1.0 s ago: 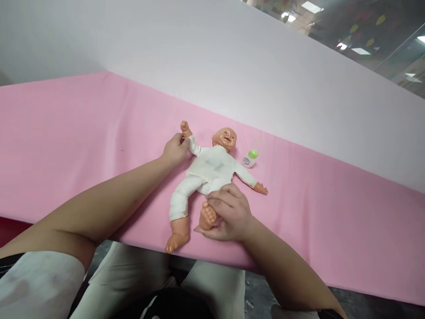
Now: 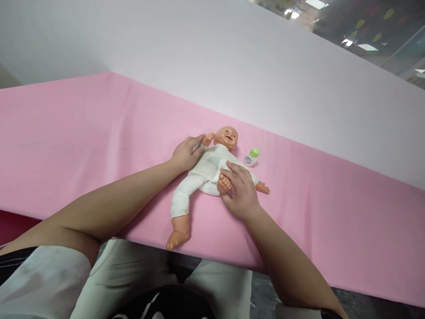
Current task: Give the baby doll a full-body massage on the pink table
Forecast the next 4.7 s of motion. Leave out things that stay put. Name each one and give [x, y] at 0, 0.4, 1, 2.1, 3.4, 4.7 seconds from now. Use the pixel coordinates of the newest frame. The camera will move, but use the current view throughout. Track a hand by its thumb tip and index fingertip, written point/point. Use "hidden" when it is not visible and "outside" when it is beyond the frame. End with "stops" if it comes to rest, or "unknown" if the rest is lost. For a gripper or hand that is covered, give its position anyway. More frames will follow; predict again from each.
baby doll in white outfit: [214, 167] [214, 168] [217, 169] [216, 182] [216, 170] [219, 167]
right hand: [222, 187]/[219, 172] [203, 232]/[204, 225] [222, 184]/[223, 189] [241, 182]/[241, 161] [228, 176]/[229, 169] unknown

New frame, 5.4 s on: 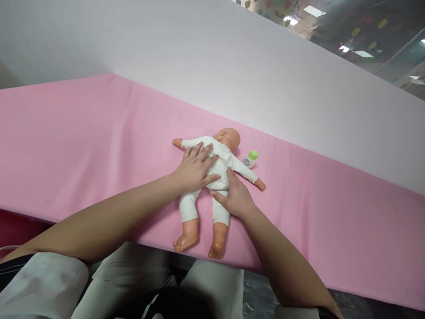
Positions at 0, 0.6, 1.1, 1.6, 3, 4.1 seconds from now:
left hand: [219, 177]/[218, 158] [213, 187]/[210, 187] [216, 183]/[213, 185] [215, 180]/[213, 182] [220, 177]/[221, 175] [220, 180]/[222, 167]
right hand: [212, 193]/[226, 166] [216, 192]/[217, 184] [220, 189]/[219, 188] [221, 186]/[219, 184] [224, 179]/[221, 172] [220, 180]/[224, 166]

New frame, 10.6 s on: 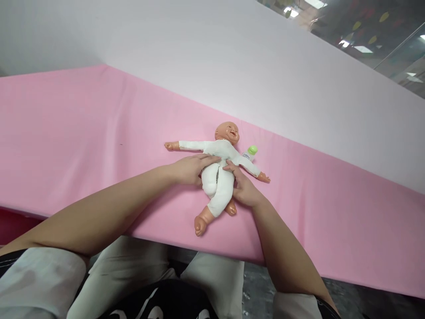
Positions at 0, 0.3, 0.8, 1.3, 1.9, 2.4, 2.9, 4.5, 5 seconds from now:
baby doll in white outfit: [220, 161] [222, 160] [219, 161] [216, 164] [210, 170] stops
left hand: [206, 184]/[220, 161] [211, 169]/[214, 160] [200, 178]/[209, 171] [207, 173]/[202, 171] [222, 132]/[220, 128] [223, 136]/[219, 128] [219, 133]/[219, 130] [223, 135]/[220, 129] [220, 133]/[219, 128]
right hand: [225, 190]/[224, 168] [229, 182]/[227, 170] [227, 187]/[222, 176] [223, 187]/[222, 170] [237, 140]/[240, 136] [228, 136]/[233, 133] unknown

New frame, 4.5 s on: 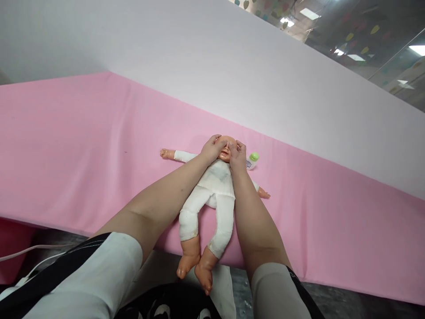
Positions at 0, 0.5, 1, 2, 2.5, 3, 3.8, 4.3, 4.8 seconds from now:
right hand: [231, 143]/[236, 141] [231, 144]/[236, 140] [233, 143]/[235, 140] [234, 144]/[235, 140] [229, 144]/[236, 139] [234, 143]/[235, 140] [232, 142]/[236, 141] [237, 145]/[236, 144] [222, 155]/[236, 144]

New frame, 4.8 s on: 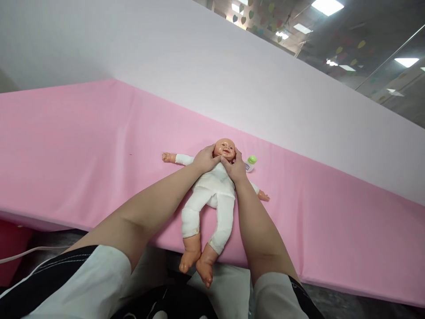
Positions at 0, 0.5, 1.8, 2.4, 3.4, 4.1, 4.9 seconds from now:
left hand: [224, 158]/[222, 149] [221, 151]/[221, 148] [218, 147]/[220, 148] [221, 151]/[220, 149] [222, 152]/[219, 150] stops
right hand: [221, 159]/[235, 148] [227, 154]/[234, 147] [232, 152]/[234, 147] [228, 153]/[235, 148] [227, 154]/[234, 148] stops

